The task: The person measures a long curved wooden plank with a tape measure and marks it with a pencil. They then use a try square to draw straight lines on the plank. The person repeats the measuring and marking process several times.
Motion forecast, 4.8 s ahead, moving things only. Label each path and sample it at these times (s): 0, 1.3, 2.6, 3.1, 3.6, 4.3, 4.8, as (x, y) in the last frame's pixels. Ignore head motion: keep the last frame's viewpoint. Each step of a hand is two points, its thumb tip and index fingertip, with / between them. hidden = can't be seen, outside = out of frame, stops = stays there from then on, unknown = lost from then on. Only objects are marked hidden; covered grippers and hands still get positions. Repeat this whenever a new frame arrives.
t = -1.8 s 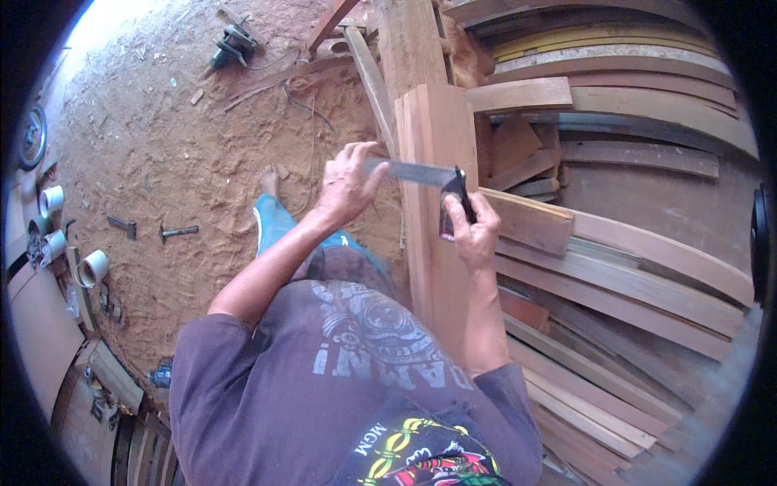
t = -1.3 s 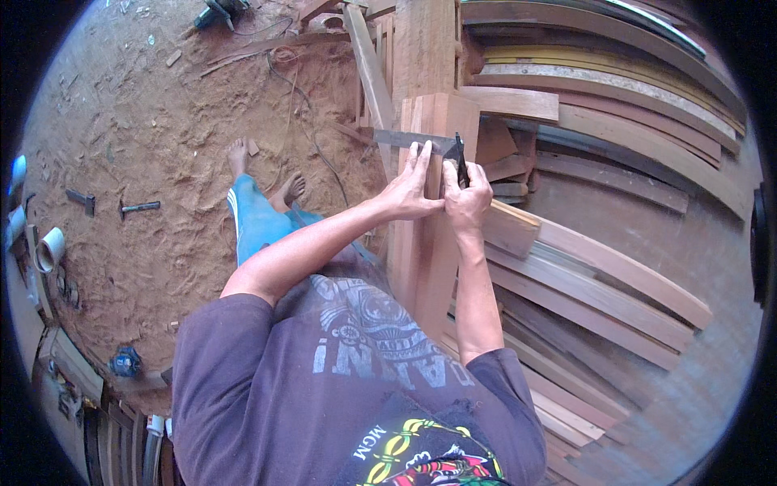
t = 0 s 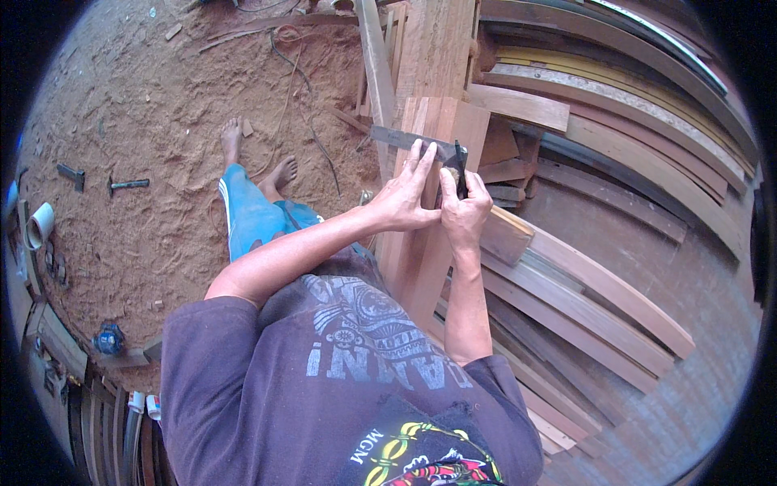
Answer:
try square with steel blade and black handle: (427, 147) (427, 145) (428, 146) (429, 145) (429, 145) (413, 140) (424, 145)
dark marking pencil: (459, 159) (461, 158) (463, 158) (468, 160) (494, 122) (403, 109) (401, 100)
left hand: (439, 214)/(429, 142) (443, 214)/(428, 140) (443, 212)/(428, 141) (444, 213)/(427, 138) (454, 210)/(423, 137) stops
right hand: (446, 172)/(453, 173) (446, 172)/(453, 173) (447, 171)/(452, 173) (461, 169)/(465, 162) (501, 147)/(490, 90) (397, 115)/(405, 111) (397, 111)/(413, 107)

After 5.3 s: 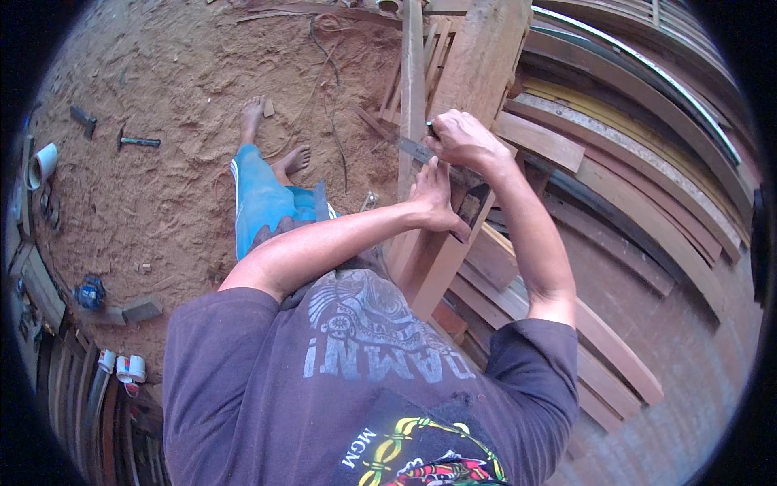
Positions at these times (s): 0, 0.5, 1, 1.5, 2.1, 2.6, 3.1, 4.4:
try square with steel blade and black handle: (442, 164) (456, 171) (459, 170) (459, 167) (459, 168) (459, 167) (452, 164) (458, 168)
dark marking pencil: (431, 128) (534, 190) (488, 201) (489, 198) (488, 197) (538, 196) (451, 125) (464, 133)
right hand: (436, 139)/(440, 136) (512, 173)/(512, 169) (466, 196)/(476, 196) (468, 193)/(477, 194) (468, 195)/(477, 195) (522, 175)/(524, 158) (437, 128)/(448, 130) (469, 144)/(477, 141)

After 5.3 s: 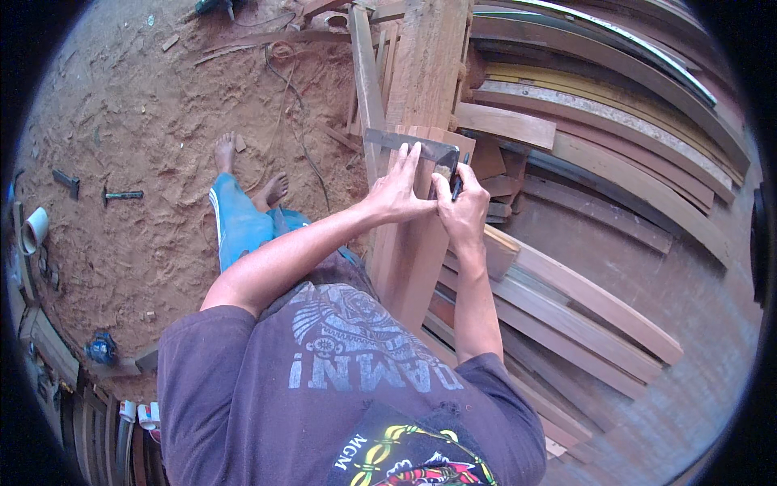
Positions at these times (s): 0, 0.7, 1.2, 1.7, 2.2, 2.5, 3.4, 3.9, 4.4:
try square with steel blade and black handle: (427, 148) (428, 144) (420, 144) (423, 145) (418, 145) (427, 148) (244, 123) (253, 167) (224, 140)
dark marking pencil: (459, 180) (464, 179) (409, 103) (433, 113) (394, 110) (472, 116) (432, 274) (425, 264) hidden
long reddish wooden plank: (381, 253) (381, 253) (381, 253) (381, 253) (381, 253) (381, 253) (396, 260) (391, 255) (390, 268)
left hand: (437, 207)/(411, 141) (443, 205)/(411, 139) (450, 208)/(410, 139) (448, 210)/(411, 139) (447, 212)/(407, 139) (443, 208)/(407, 135) (248, 143)/(246, 133) (253, 184)/(255, 171) (237, 155)/(237, 161)
right hand: (439, 176)/(447, 170) (446, 169)/(460, 154) (400, 107)/(410, 110) (427, 118)/(449, 120) (393, 117)/(405, 117) (464, 120)/(470, 120) (373, 278)/(429, 279) (392, 286)/(416, 263) (435, 257)/(441, 249)

